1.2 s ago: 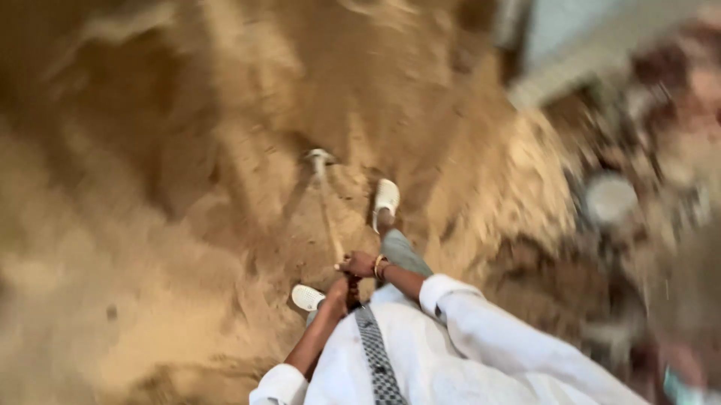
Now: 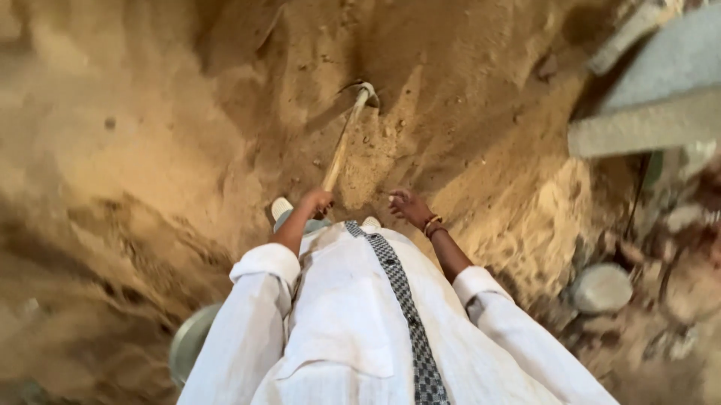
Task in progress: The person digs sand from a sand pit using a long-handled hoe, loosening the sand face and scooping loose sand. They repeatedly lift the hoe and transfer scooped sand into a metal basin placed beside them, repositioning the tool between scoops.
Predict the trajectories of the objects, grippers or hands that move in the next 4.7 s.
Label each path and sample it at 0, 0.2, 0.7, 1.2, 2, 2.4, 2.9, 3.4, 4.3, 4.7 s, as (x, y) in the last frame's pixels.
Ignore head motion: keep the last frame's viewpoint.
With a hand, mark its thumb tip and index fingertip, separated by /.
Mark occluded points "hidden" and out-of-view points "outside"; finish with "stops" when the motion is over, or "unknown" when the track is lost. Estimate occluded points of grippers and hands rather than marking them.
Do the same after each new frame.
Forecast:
long-handled wooden hoe: (346, 141) (333, 145) (332, 158) (355, 150) (415, 102) (381, 91) (320, 197) (305, 199) (256, 198) (259, 180)
left hand: (335, 202)/(333, 206) (330, 213)/(326, 218) (335, 237)/(327, 236) (332, 243)/(330, 247) (357, 235)/(345, 226) (366, 226)/(355, 216) (364, 248)/(365, 252) (352, 259)/(353, 265) (272, 260)/(261, 254) (285, 265)/(275, 261)
right hand: (392, 198)/(390, 196) (400, 199)/(399, 199) (394, 188)/(394, 192) (356, 152)/(359, 163) (398, 120)/(401, 126) (374, 146)/(372, 154) (331, 235)/(341, 243) (318, 239)/(324, 249) (250, 219)/(258, 219) (224, 239)/(222, 227)

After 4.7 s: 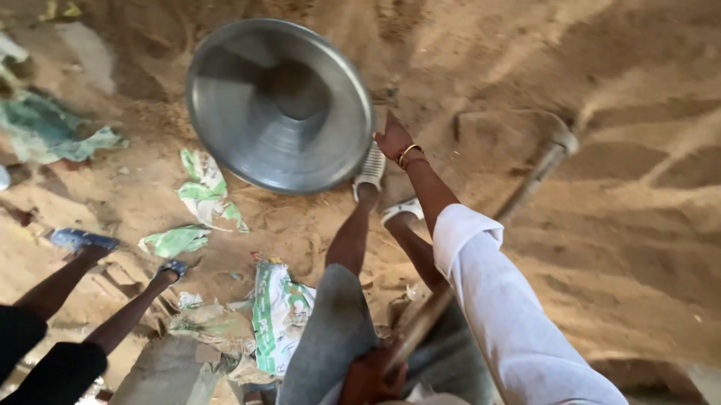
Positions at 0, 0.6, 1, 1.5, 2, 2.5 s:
long-handled wooden hoe: (507, 210) (466, 263) (429, 286) (476, 301) (483, 345) (482, 350)
round metal basin: (281, 106) (308, 165) (561, 238) (446, 363) outside (403, 387)
left hand: (402, 365)/(398, 338) (389, 377)/(389, 342) (389, 331)/(377, 314) (403, 330)/(395, 324) (424, 360)/(413, 359) (427, 361)/(419, 361)
right hand: (373, 134)/(387, 116) (372, 214)/(366, 222) (537, 381)/(526, 376) outside outside (358, 389)/(352, 381)

